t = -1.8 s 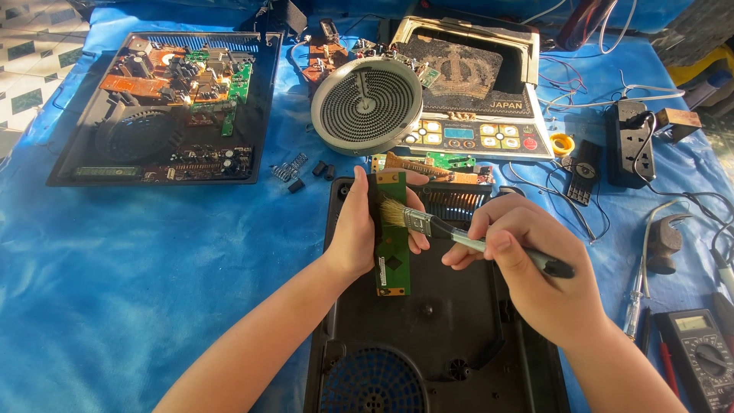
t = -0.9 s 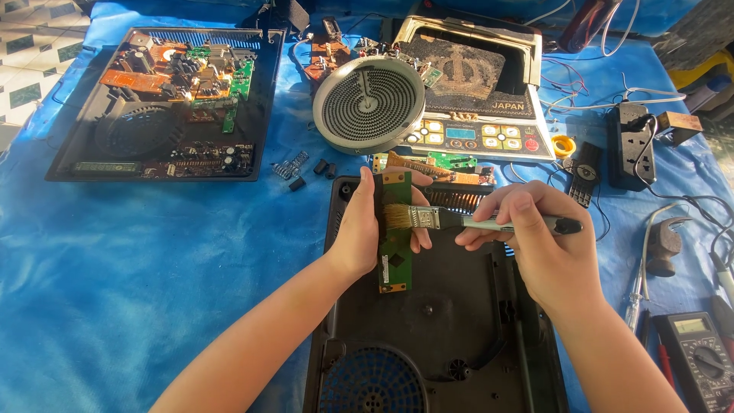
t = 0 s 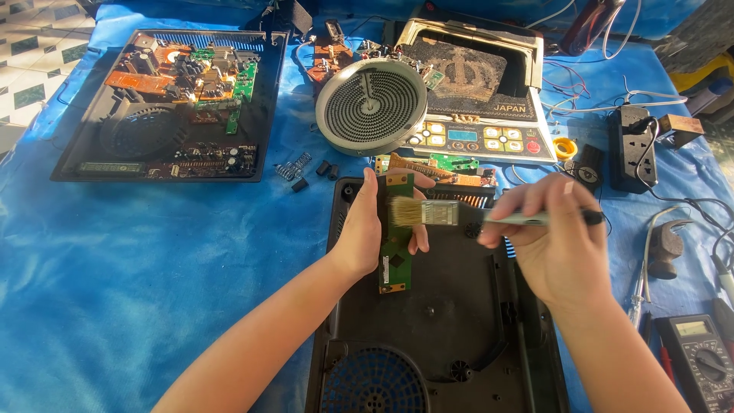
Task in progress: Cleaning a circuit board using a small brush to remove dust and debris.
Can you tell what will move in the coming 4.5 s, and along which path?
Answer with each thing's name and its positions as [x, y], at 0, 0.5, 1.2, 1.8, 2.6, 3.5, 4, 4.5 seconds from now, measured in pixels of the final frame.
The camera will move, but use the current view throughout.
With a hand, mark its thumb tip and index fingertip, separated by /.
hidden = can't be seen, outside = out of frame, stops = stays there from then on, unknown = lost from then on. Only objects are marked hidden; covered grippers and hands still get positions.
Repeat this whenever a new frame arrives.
long narrow green circuit board: [397, 234] [399, 238] [400, 241] [395, 233] [402, 231] [405, 248] [402, 244] [402, 239]
small paintbrush with dark handle: [486, 215] [455, 261] [455, 254] [455, 278] [454, 296] [456, 289] [452, 295] [456, 285]
left hand: [368, 169]/[432, 188] [371, 169]/[433, 189] [370, 172]/[437, 196] [372, 164]/[427, 184] [386, 175]/[432, 185] [407, 192]/[418, 220] [394, 181]/[408, 209] [396, 185]/[416, 210]
right hand: [559, 188]/[527, 217] [476, 292]/[455, 294] [458, 313]/[459, 296] [460, 308]/[442, 287] [451, 311]/[436, 305] [459, 300]/[437, 298] [451, 307]/[432, 304] [457, 309]/[435, 301]

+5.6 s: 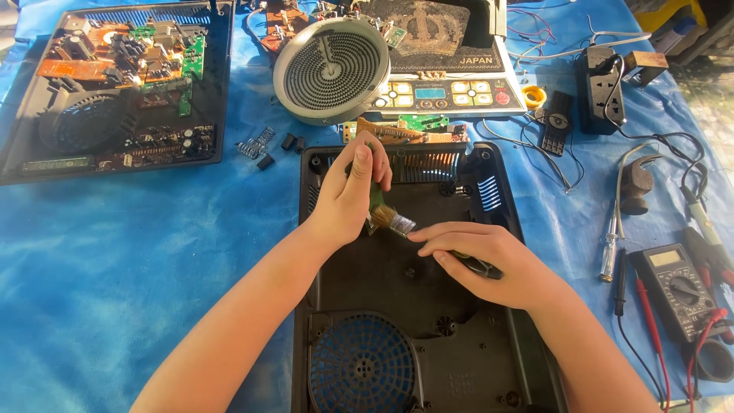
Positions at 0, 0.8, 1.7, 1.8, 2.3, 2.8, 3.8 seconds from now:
long narrow green circuit board: [374, 195] [382, 193] [388, 191] [394, 189] [389, 189] [386, 185] [381, 199]
small paintbrush with dark handle: [436, 244] [444, 232] [464, 218] [473, 213] [443, 229] [450, 228] [464, 212]
left hand: [353, 148]/[377, 174] [342, 159]/[406, 163] [368, 166]/[419, 165] [373, 171]/[427, 166] [380, 166]/[424, 146] [376, 152]/[425, 151] [379, 146]/[408, 203]
right hand: [438, 253]/[423, 257] [458, 254]/[434, 255] [481, 241]/[449, 243] [491, 236]/[457, 236] [436, 273]/[412, 259] [461, 271]/[429, 258] [484, 240]/[444, 240]

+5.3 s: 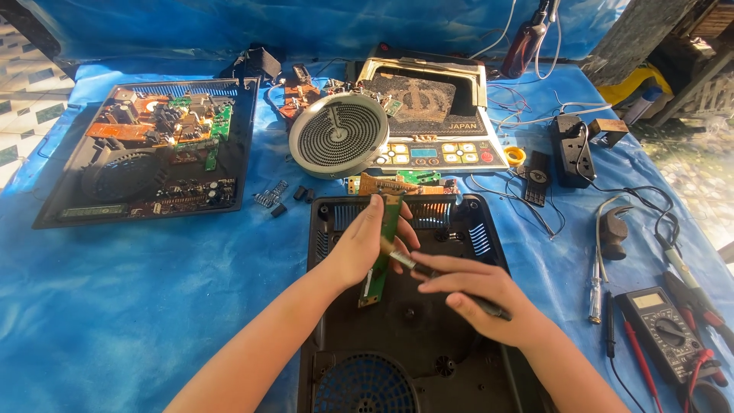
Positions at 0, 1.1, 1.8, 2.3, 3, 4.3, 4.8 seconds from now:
long narrow green circuit board: [381, 252] [377, 239] [373, 235] [377, 239] [377, 237] [383, 253] [384, 256]
small paintbrush with dark handle: [440, 279] [434, 288] [437, 285] [435, 283] [431, 299] [451, 265] [452, 255]
left hand: [380, 193]/[413, 222] [360, 181]/[402, 200] [350, 177]/[395, 196] [360, 182]/[403, 201] [367, 185]/[407, 202] [393, 197]/[424, 224] [394, 198]/[422, 231]
right hand: [448, 295]/[420, 288] [438, 305]/[416, 302] [445, 304]/[424, 301] [445, 304]/[425, 306] [432, 313]/[411, 311] [459, 285]/[431, 278] [461, 277]/[434, 267]

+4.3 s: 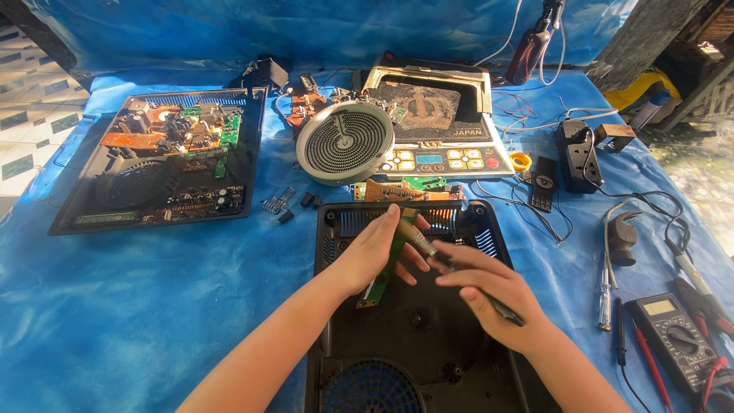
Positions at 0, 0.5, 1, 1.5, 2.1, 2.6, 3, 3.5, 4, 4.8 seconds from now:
small paintbrush with dark handle: [456, 271] [458, 261] [454, 264] [453, 274] [454, 263] [455, 270] [443, 281] [445, 281] [452, 268] [448, 281]
left hand: [399, 203]/[430, 230] [400, 204]/[428, 237] [400, 205]/[428, 236] [396, 205]/[423, 231] [400, 206]/[427, 236] [400, 207]/[423, 231] [390, 202]/[419, 222] [389, 202]/[421, 218] [393, 204]/[424, 224] [391, 203]/[422, 216]
right hand: [465, 291]/[437, 284] [467, 283]/[440, 273] [461, 287]/[435, 279] [460, 287]/[434, 283] [463, 289]/[435, 274] [462, 289]/[435, 281] [450, 304]/[423, 295] [450, 301]/[424, 296] [459, 293]/[431, 281] [455, 302]/[424, 288]

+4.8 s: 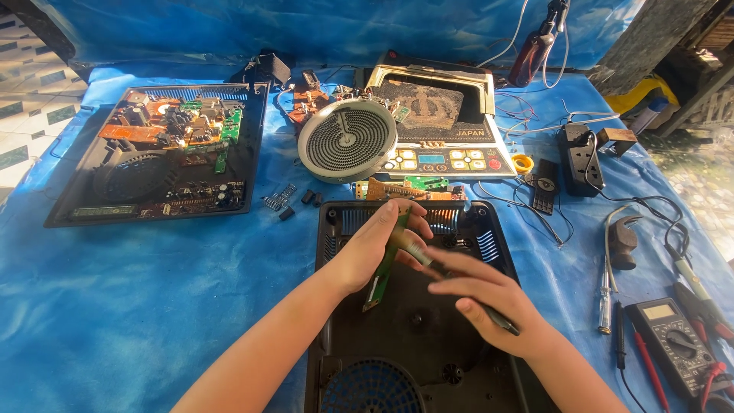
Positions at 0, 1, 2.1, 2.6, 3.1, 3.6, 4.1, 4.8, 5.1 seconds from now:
small paintbrush with dark handle: [452, 281] [437, 285] [447, 273] [448, 292] [457, 273] [457, 261] [434, 305] [458, 252] [443, 274]
left hand: [395, 202]/[426, 216] [370, 188]/[410, 197] [384, 193]/[415, 203] [390, 196]/[416, 210] [398, 202]/[423, 217] [383, 195]/[428, 220] [384, 192]/[425, 222] [401, 200]/[435, 239] [389, 197]/[426, 229]
right hand: [459, 302]/[428, 287] [445, 303]/[420, 296] [445, 296]/[428, 268] [446, 303]/[425, 294] [457, 287]/[443, 274] [461, 283]/[450, 273] [440, 317]/[419, 315] [461, 282]/[445, 259] [448, 304]/[431, 282]

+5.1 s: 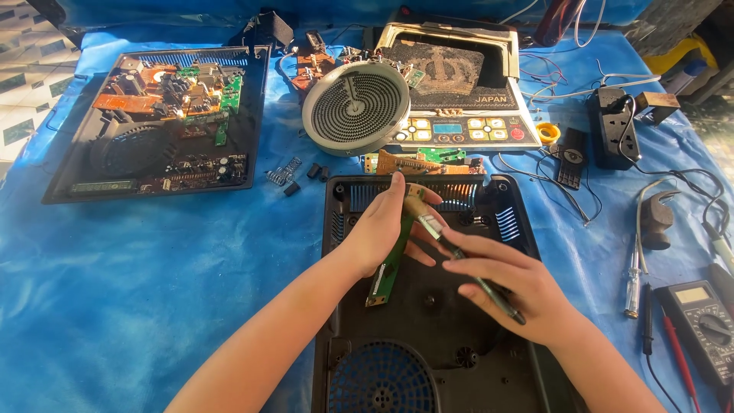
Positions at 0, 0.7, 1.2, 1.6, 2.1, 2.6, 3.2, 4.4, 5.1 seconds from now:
long narrow green circuit board: [395, 249] [396, 243] [395, 246] [387, 229] [410, 239] [404, 247] [398, 232] stops
small paintbrush with dark handle: [460, 257] [476, 252] [462, 252] [441, 289] [460, 277] [467, 243] [458, 274] [455, 267] [456, 268]
left hand: [402, 171]/[442, 206] [399, 168]/[443, 203] [401, 171]/[442, 204] [373, 156]/[419, 180] [426, 187]/[409, 196] [403, 174]/[426, 189] [387, 168]/[414, 176] [389, 162]/[443, 175] [391, 170]/[438, 166]
right hand: [465, 288]/[447, 266] [483, 269]/[465, 258] [471, 283]/[447, 271] [456, 313]/[430, 311] [476, 280]/[454, 282] [474, 268]/[463, 250] [471, 289]/[446, 290] stops

